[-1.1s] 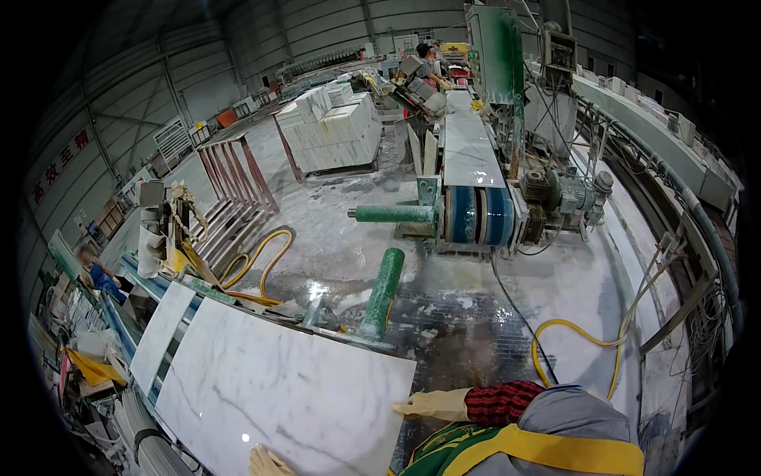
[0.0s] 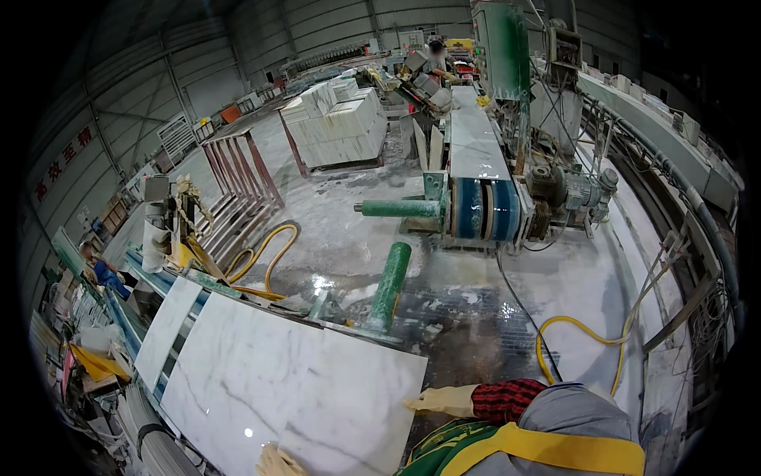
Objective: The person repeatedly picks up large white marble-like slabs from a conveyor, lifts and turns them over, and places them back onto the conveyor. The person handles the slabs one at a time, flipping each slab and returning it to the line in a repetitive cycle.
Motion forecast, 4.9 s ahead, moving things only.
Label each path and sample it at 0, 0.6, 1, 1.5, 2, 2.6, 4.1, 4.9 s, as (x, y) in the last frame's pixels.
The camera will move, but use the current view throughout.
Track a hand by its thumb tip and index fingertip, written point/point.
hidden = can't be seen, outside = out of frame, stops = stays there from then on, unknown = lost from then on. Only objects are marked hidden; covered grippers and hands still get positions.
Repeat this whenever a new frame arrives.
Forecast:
large white marble slab with grey vein: (351, 409) (351, 406) (351, 411) (357, 408) (388, 385) (449, 225) (479, 219) (482, 217)
left hand: (281, 452)/(272, 446) (283, 452)/(274, 445) (286, 457)/(277, 452) (303, 462)/(285, 451) (309, 448)/(294, 450) (399, 266)/(399, 286) (444, 232)/(444, 245) (444, 235)/(446, 246)
right hand: (403, 406)/(421, 415) (408, 405)/(425, 411) (409, 406)/(420, 414) (407, 414)/(412, 422) (432, 390)/(428, 392) (486, 203)/(484, 201) (511, 254)/(512, 257) (512, 248)/(512, 251)

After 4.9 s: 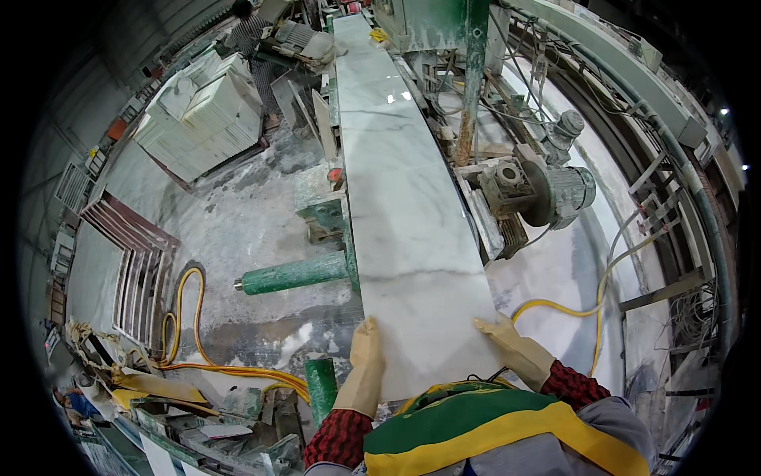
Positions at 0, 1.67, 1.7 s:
left hand: (370, 319)/(377, 323) (381, 357)/(394, 356) (382, 355)/(395, 354)
right hand: (476, 322)/(475, 316) (463, 324)/(469, 289) (460, 337)/(462, 300)

